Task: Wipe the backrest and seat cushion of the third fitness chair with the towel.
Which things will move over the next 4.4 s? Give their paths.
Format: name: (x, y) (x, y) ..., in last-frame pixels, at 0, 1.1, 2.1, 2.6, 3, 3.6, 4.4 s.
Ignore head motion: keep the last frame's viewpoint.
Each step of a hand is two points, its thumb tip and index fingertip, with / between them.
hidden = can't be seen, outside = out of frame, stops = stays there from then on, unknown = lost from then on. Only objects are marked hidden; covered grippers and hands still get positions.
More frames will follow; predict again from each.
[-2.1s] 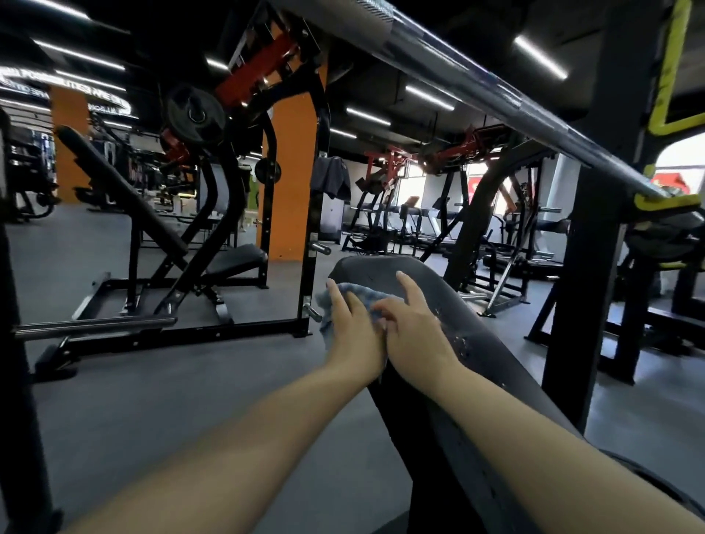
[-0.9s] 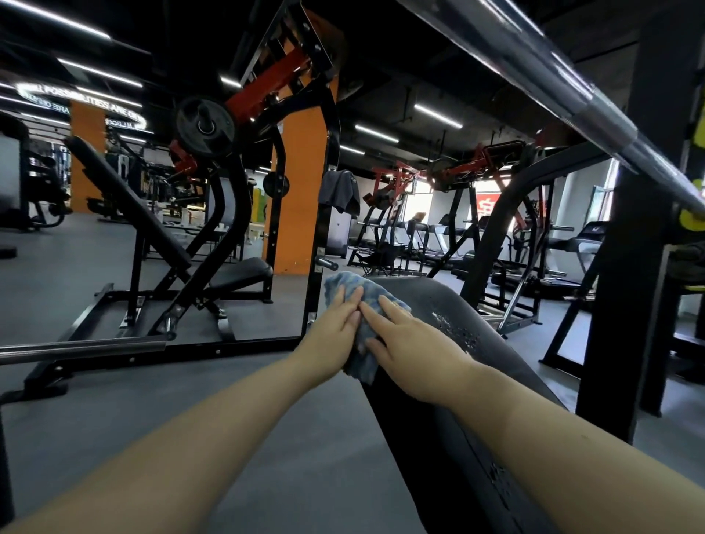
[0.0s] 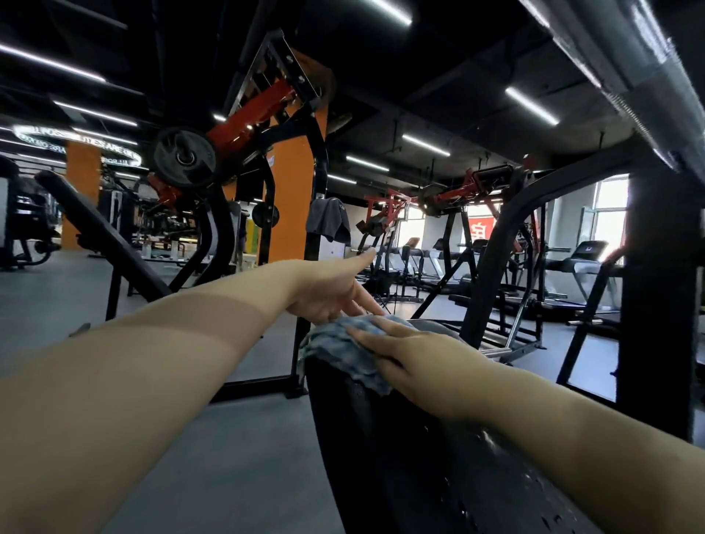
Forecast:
blue zigzag-patterned towel: (347, 347) (353, 335) (318, 392) outside (401, 506) outside outside
left hand: (375, 251)/(382, 321) (346, 269)/(368, 324) (286, 369)/(329, 379) outside/(382, 522) (440, 490)/(383, 399) outside/(444, 516) outside
right hand: (369, 352)/(337, 318) (392, 341)/(338, 314) (362, 431)/(303, 397) outside outside outside outside

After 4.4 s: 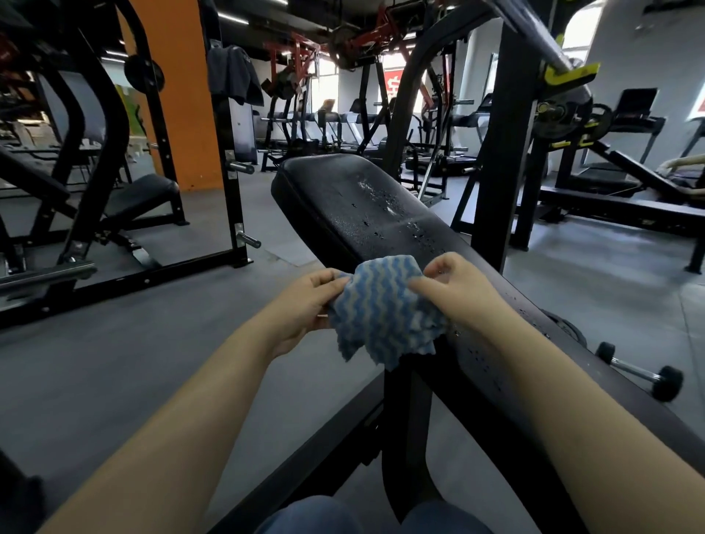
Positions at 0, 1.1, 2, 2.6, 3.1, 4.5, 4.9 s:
blue zigzag-patterned towel: (386, 308) (376, 292) (368, 295) (368, 279) (331, 240) (499, 402) outside
left hand: (353, 278)/(362, 286) (356, 241)/(343, 245) (347, 216)/(354, 221) (353, 284)/(349, 247) (303, 246)/(308, 199) (440, 418)/(466, 391) outside
right hand: (405, 282)/(420, 277) (415, 239)/(404, 231) (402, 269)/(399, 268) (356, 295)/(372, 262) (313, 219)/(312, 179) (465, 440)/(492, 378) outside

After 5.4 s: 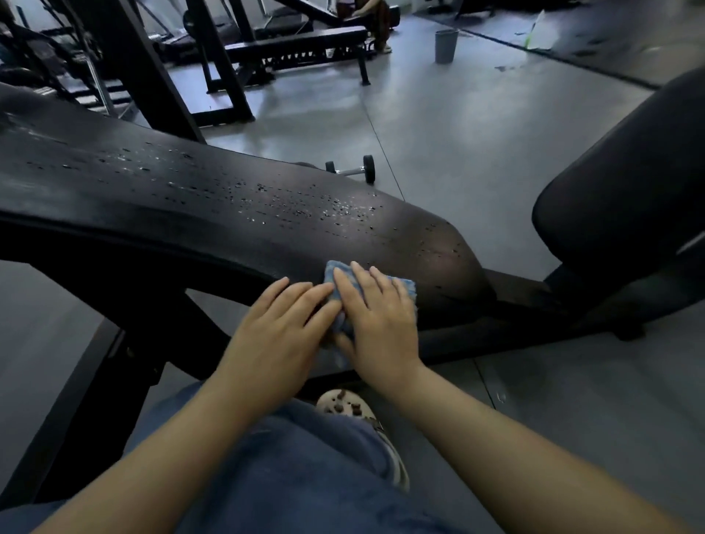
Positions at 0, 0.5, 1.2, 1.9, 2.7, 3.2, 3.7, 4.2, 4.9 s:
blue zigzag-patterned towel: (363, 292) (461, 299) (462, 294) (351, 300) outside outside outside outside outside
left hand: (314, 331)/(332, 296) (365, 336)/(375, 308) (363, 337)/(377, 306) (242, 319)/(250, 283) outside outside outside outside outside
right hand: (331, 321)/(341, 267) (453, 285)/(465, 275) (470, 281)/(492, 281) (320, 307)/(331, 271) outside outside outside outside outside

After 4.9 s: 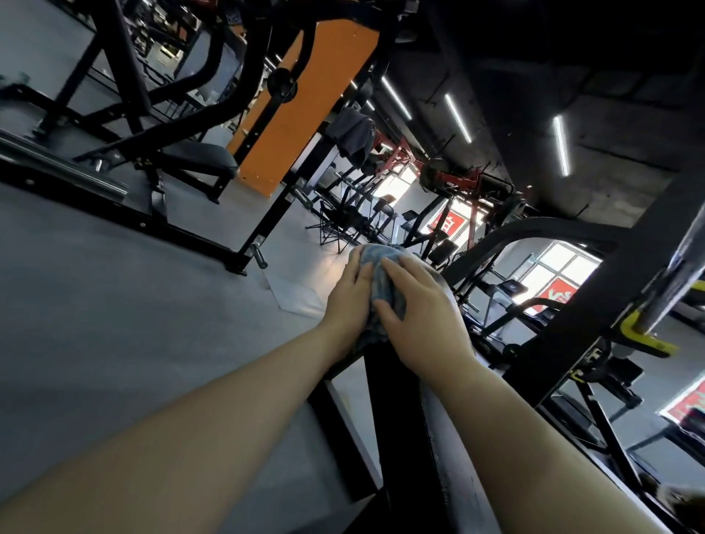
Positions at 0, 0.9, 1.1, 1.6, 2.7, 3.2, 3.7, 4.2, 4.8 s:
blue zigzag-patterned towel: (380, 286) (395, 438) (403, 510) (375, 518) outside outside outside outside outside
left hand: (372, 255)/(366, 237) (388, 449)/(384, 426) (404, 525)/(399, 487) outside/(377, 463) outside/(389, 524) outside/(389, 518) outside outside outside
right hand: (376, 291)/(378, 250) (440, 506)/(406, 454) outside outside outside outside outside unknown

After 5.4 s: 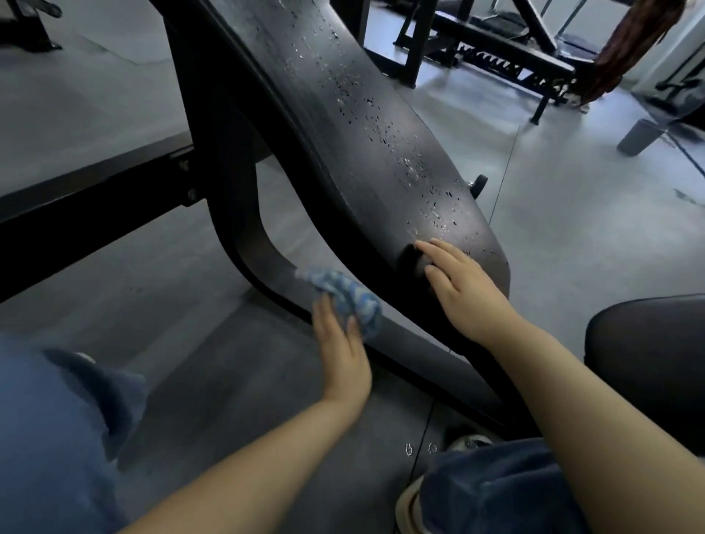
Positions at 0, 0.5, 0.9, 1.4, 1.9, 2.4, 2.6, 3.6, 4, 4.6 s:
blue zigzag-patterned towel: (346, 297) (357, 275) (420, 331) (457, 330) (388, 299) (477, 320) (481, 319) (504, 270) (500, 275) (504, 277)
left hand: (348, 310)/(321, 285) (373, 289)/(361, 269) (392, 359)/(430, 340) (436, 346)/(477, 357) (353, 320)/(363, 313) (486, 360)/(508, 346) (498, 339)/(517, 316) (493, 316)/(514, 277) (499, 322)/(503, 294) (498, 313)/(512, 277)
right hand: (427, 262)/(413, 237) (453, 270)/(434, 257) (480, 291)/(457, 283) (507, 350)/(481, 329) (518, 354)/(479, 332) (560, 328)/(535, 304) (551, 305)/(528, 287) (500, 282)/(509, 280) (499, 278)/(501, 277) (500, 284)/(507, 276)

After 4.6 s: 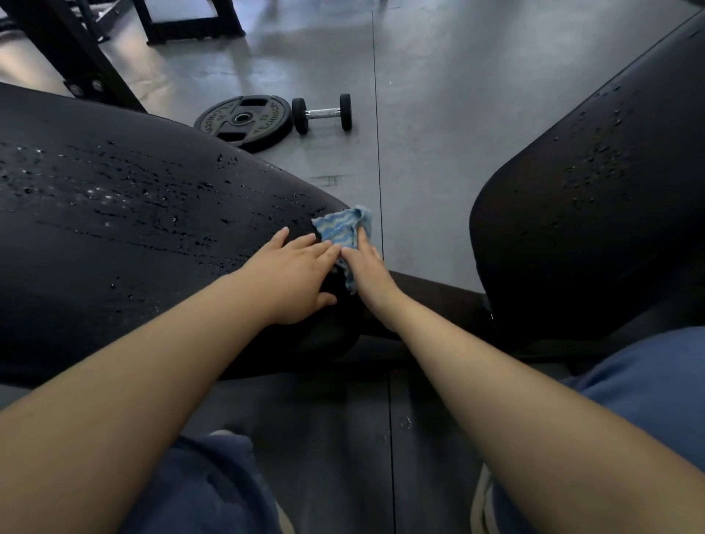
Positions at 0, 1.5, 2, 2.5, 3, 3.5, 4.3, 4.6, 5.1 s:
blue zigzag-patterned towel: (346, 233) (311, 246) (287, 243) (272, 292) (317, 328) (313, 330) (350, 261) (331, 277) (452, 274)
left hand: (339, 293)/(341, 236) (236, 341)/(249, 282) (224, 347)/(222, 290) (232, 326)/(225, 288) (297, 292)/(309, 256) (322, 291)/(309, 258) (300, 192)/(307, 205) (333, 227)/(327, 233) (457, 232)/(455, 239)
right hand: (340, 248)/(354, 226) (303, 260)/(332, 231) (289, 263)/(300, 225) (281, 310)/(268, 260) (325, 289)/(325, 261) (328, 283)/(333, 281) (326, 216)/(328, 215) (348, 237)/(326, 243) (544, 248)/(532, 234)

